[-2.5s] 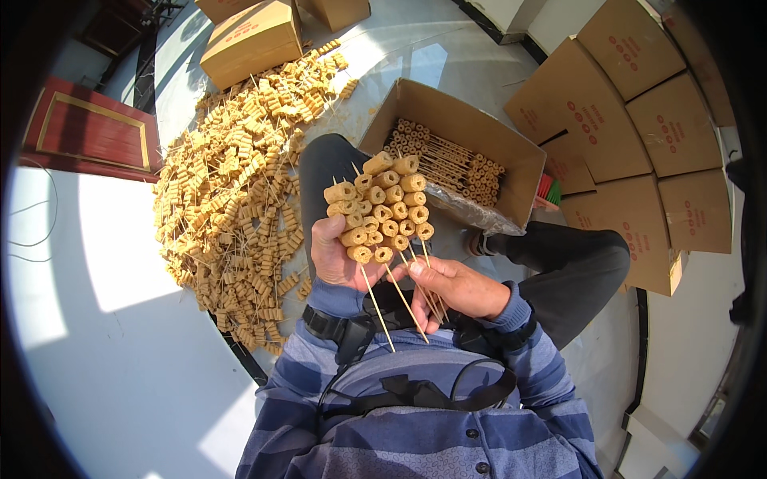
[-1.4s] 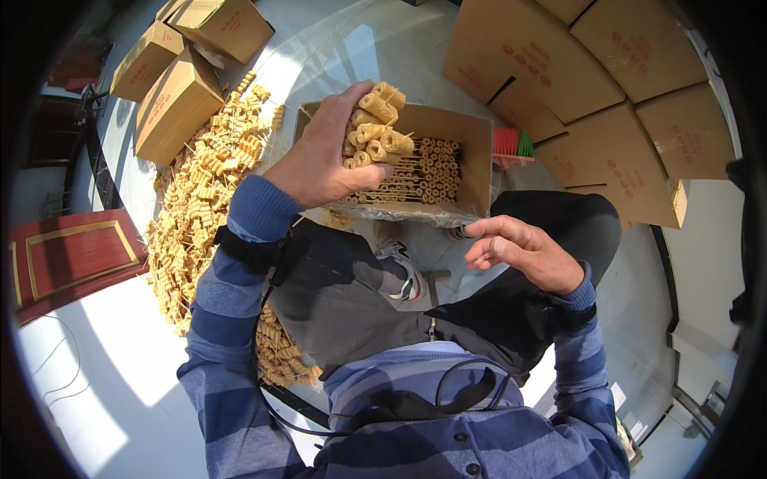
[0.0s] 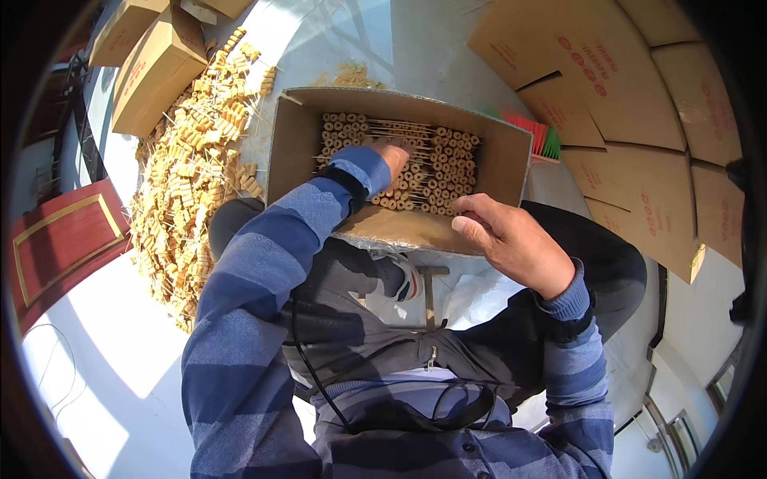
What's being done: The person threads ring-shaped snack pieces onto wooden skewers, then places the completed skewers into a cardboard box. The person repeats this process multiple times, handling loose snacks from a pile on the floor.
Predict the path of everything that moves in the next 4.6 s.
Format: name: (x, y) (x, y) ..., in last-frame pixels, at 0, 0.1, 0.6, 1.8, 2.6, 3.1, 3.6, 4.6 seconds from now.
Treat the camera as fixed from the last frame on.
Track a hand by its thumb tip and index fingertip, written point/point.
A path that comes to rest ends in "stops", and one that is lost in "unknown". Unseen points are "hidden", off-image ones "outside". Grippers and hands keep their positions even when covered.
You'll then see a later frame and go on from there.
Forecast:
bunch of snack skewers: hidden hidden hidden hidden (246, 308) (222, 321) (181, 322) (240, 311)
left hand: (388, 184)/(398, 157) (392, 179)/(399, 149) (209, 287)/(208, 282) (244, 260)/(237, 264) (219, 299)/(225, 302) (180, 317)/(187, 319) (222, 361)/(240, 360) (280, 361)/(295, 348)
right hand: (458, 226)/(460, 211) (457, 224)/(459, 211) (413, 251)/(409, 241) (333, 293)/(345, 278) (326, 314)/(329, 294) (330, 335)/(332, 315) (208, 363)/(223, 356) (235, 376)/(238, 354)

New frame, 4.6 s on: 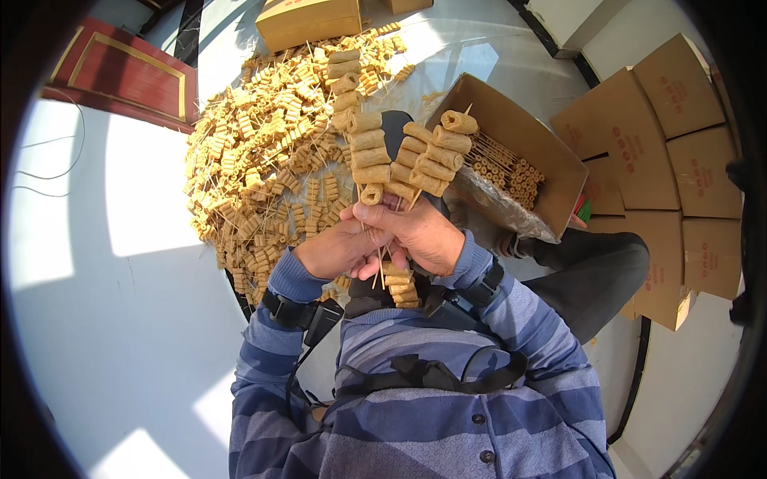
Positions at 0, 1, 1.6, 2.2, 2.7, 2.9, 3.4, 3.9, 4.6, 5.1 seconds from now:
bunch of snack skewers: (401, 162) (509, 119) (504, 193) (491, 209) (474, 205) (474, 206) (467, 194) (464, 194) (456, 189) (473, 194)
left hand: (389, 234)/(394, 239) (388, 248)/(387, 229) (411, 205)/(382, 151) (372, 166)/(399, 153) (385, 162)/(393, 137) (386, 162)/(400, 146) (430, 184)/(447, 152) (425, 181)/(456, 163) (411, 176)/(439, 153) (428, 183)/(467, 165)
right hand: (363, 207)/(356, 204) (516, 169)/(507, 190) (491, 233)/(490, 250) (483, 254)/(476, 270) (480, 258)/(465, 271) (484, 250)/(464, 261) (480, 238)/(461, 245) (476, 232)/(461, 245) (485, 219)/(463, 238) (487, 224)/(469, 265)

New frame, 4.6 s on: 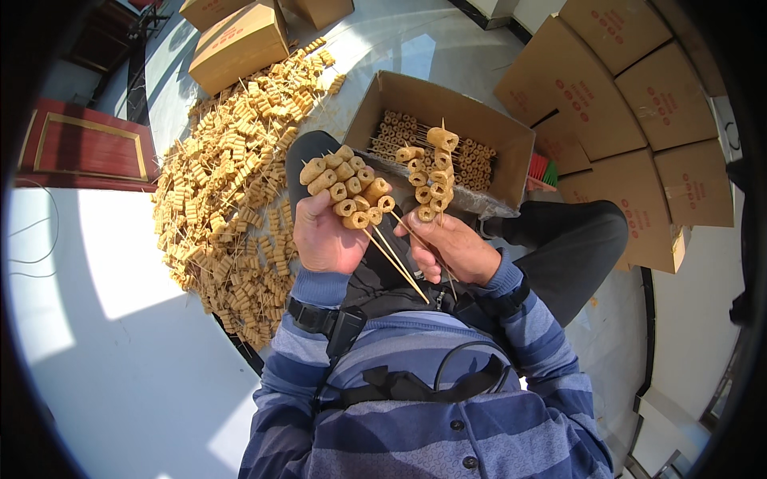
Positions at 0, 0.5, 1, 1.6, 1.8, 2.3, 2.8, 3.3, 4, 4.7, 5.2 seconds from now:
bunch of snack skewers: (374, 192) (391, 192) (392, 195) (387, 194) (383, 195) (380, 197) (385, 177) (393, 97) (453, 149) (440, 157) (441, 156)
left hand: (320, 192)/(350, 160) (338, 194)/(380, 164) (340, 192)/(391, 162) (341, 194)/(388, 159) (340, 197)/(380, 157) (341, 193)/(391, 163) (350, 170)/(388, 145) (406, 110)/(390, 67) (433, 159)/(467, 134) (422, 163)/(452, 140) (426, 164)/(449, 142)
right hand: (414, 213)/(399, 238) (416, 218)/(406, 264) (410, 245)/(408, 285) (431, 230)/(423, 245) (435, 231)/(432, 247) (435, 236)/(423, 255) (425, 220)/(412, 233) (464, 218)/(451, 217) (458, 236)/(464, 228) (451, 247)/(458, 237) (454, 247)/(454, 237)

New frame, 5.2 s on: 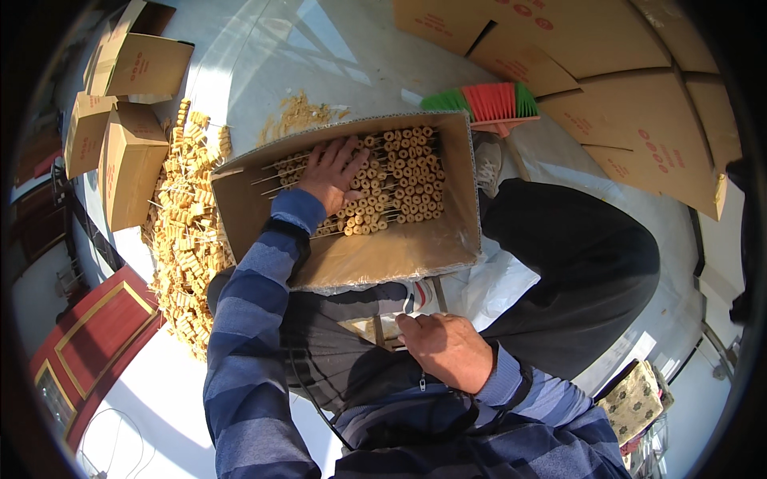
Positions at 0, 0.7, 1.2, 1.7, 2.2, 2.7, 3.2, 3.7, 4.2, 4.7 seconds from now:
left hand: (356, 190)/(366, 149) (324, 171)/(321, 162) (336, 169)/(341, 148) (344, 175)/(333, 173) (193, 256)/(192, 242) (323, 363)/(320, 361) (335, 364)/(333, 362) (342, 364)/(339, 362) (324, 340)/(319, 339) (295, 308)/(284, 310)
right hand: (411, 337)/(408, 321) (407, 340)/(405, 320) (408, 341)/(405, 321) (405, 341)/(407, 329) (401, 333)/(406, 319) (357, 155)/(358, 146) (346, 151)/(348, 145) (364, 145)/(367, 137) (362, 155)/(363, 143) (379, 245)/(378, 226)

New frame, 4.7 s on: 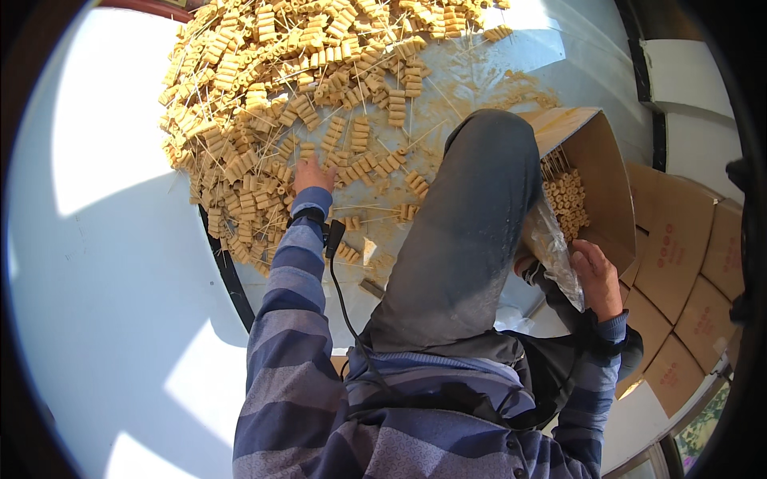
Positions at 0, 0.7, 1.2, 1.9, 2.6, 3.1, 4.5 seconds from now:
bunch of snack skewers: hidden (340, 219) (349, 216) (312, 215) (451, 228) (479, 212) (568, 187)
left hand: (332, 169)/(314, 158) (343, 229)/(350, 231) (371, 207)/(385, 218) (333, 239)/(347, 246) (437, 340)/(461, 337) (448, 295)/(457, 254) (369, 206)/(370, 200)
right hand: (580, 257)/(579, 245) (572, 254)/(571, 240) (575, 274)/(575, 260) (569, 255)/(557, 238) (448, 295)/(424, 310) (488, 299)/(491, 289) (559, 260)/(539, 272)

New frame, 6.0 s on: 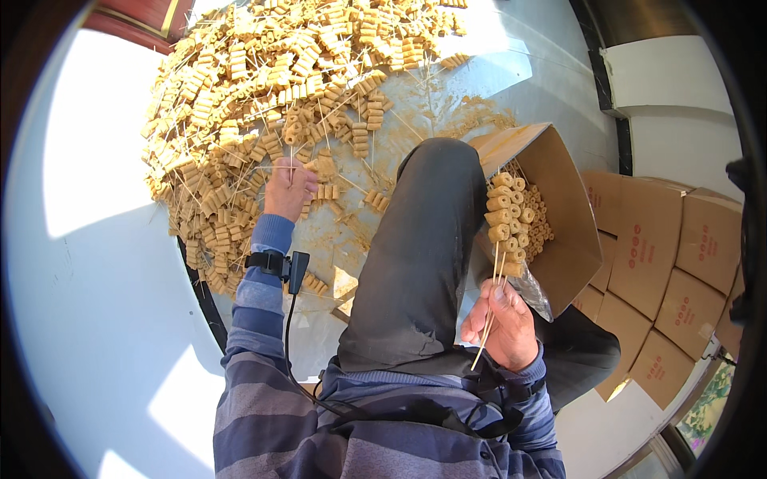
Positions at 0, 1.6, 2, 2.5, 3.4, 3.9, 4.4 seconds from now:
bunch of snack skewers: (508, 218) (503, 265) (514, 263) (537, 274) (544, 274) (551, 272) (544, 250)
single skewer with four snack rings: (292, 132) (489, 272) (486, 242) (515, 251) (492, 248) (513, 240) (494, 237)
left hand: (307, 169)/(308, 168) (449, 321)/(474, 293) (464, 292)/(471, 287) (486, 313)/(493, 303) (499, 315)/(505, 299) (475, 305)/(483, 283) (334, 208)/(328, 214)
right hand: (502, 287)/(485, 294) (470, 302)/(466, 293) (494, 303)/(486, 292) (504, 317)/(497, 317) (507, 324)/(494, 320) (523, 314)/(509, 317) (515, 313)/(503, 318)

